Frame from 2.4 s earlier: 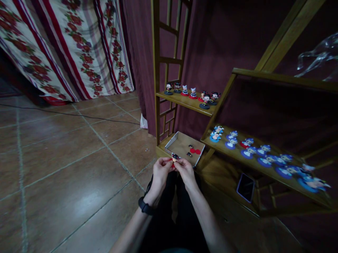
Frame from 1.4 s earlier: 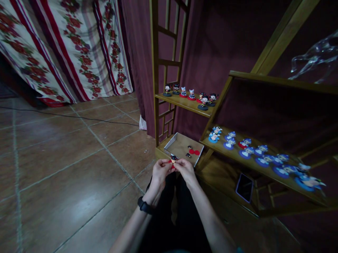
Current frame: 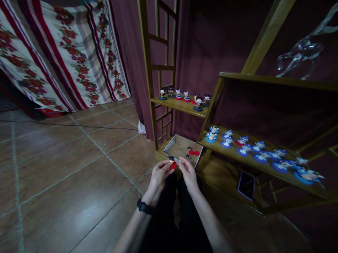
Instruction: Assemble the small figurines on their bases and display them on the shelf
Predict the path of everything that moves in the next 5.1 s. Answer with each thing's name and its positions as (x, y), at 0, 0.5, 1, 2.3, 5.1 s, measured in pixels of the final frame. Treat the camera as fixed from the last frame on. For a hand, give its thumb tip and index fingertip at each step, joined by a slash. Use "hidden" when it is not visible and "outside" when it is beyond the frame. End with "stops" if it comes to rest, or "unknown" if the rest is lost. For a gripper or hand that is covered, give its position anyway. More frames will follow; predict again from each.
small black-haired figurine on red base: (172, 162) (173, 163) (174, 162) (175, 152) (170, 98)
left hand: (172, 164)/(170, 162) (172, 164)/(169, 161) (173, 165)/(170, 162) (180, 159)/(176, 150) (175, 101)/(166, 93)
right hand: (180, 163)/(179, 158) (175, 164)/(174, 160) (174, 165)/(173, 161) (181, 156)/(180, 150) unknown

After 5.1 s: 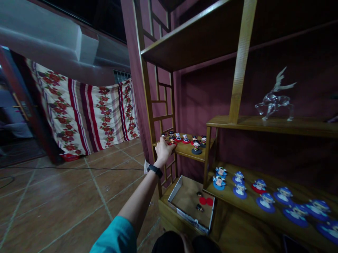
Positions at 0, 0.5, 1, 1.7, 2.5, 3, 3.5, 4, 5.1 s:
round red base: (203, 200) (203, 200) (203, 200) (203, 200) (203, 200) (199, 201) (196, 202) (193, 202) hidden

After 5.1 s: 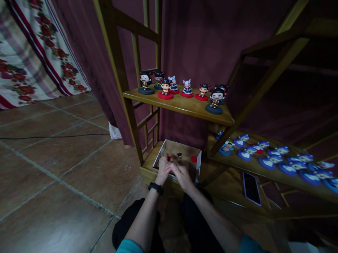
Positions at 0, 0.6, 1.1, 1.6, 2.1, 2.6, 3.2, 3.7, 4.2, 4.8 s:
small black-haired figurine: (179, 155) hidden hidden (179, 156) (182, 149) (178, 149) (178, 151) (177, 152) (177, 151) (175, 154)
round red base: hidden (176, 153) (172, 148) (166, 150) (167, 150) (172, 153) (173, 153) (172, 154) (172, 153) (170, 154)
left hand: (167, 158)/(170, 158) (178, 157)/(175, 147) (171, 150)/(169, 146) (163, 148)/(166, 149) (164, 148)/(167, 149) (169, 150)/(173, 152) (171, 150)/(174, 152) (171, 150)/(170, 154) (171, 152)/(170, 154) (172, 154)/(170, 154)
right hand: (173, 164)/(166, 169) (179, 155)/(179, 153) (180, 150)/(178, 151) (178, 156)/(179, 153) (182, 149)/(184, 148) (178, 151)/(179, 145) (177, 152)/(179, 146) (176, 154)/(176, 147) (177, 154)/(176, 149) (174, 156)/(172, 151)

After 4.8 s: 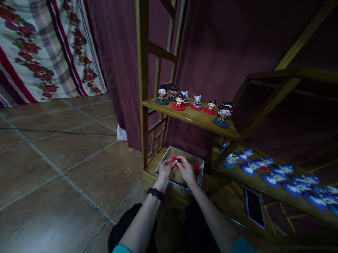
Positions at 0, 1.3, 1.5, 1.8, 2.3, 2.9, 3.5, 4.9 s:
round red base: (174, 160) (178, 159) (179, 158) (181, 157) (180, 163) (180, 166) (176, 165) (174, 158)
right hand: (178, 163)/(176, 158) (182, 162)/(180, 159) (183, 161)/(182, 158) (184, 160)/(183, 156) (183, 160)/(182, 157) (181, 163)/(181, 161) (180, 164)/(179, 161) (177, 163)/(177, 158)

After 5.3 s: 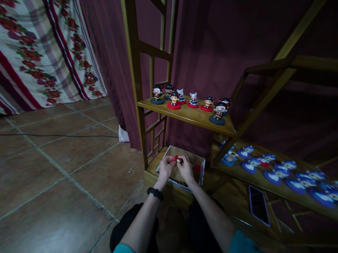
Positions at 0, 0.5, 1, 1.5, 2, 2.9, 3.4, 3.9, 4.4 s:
small black-haired figurine: (180, 161) (178, 162) (172, 159) (174, 167) (178, 178) (175, 177) stops
round red base: (175, 158) (174, 160) (175, 164) (177, 172) (179, 185) (176, 184) stops
left hand: (177, 162)/(175, 160) (177, 162)/(174, 160) (173, 162)/(171, 160) (174, 172)/(174, 169) (178, 183)/(178, 180) (176, 181)/(175, 179) stops
right hand: (179, 162)/(177, 159) (178, 163)/(176, 160) (179, 166)/(179, 160) (183, 174)/(182, 170) (181, 180)/(181, 178) (176, 182)/(177, 179) stops

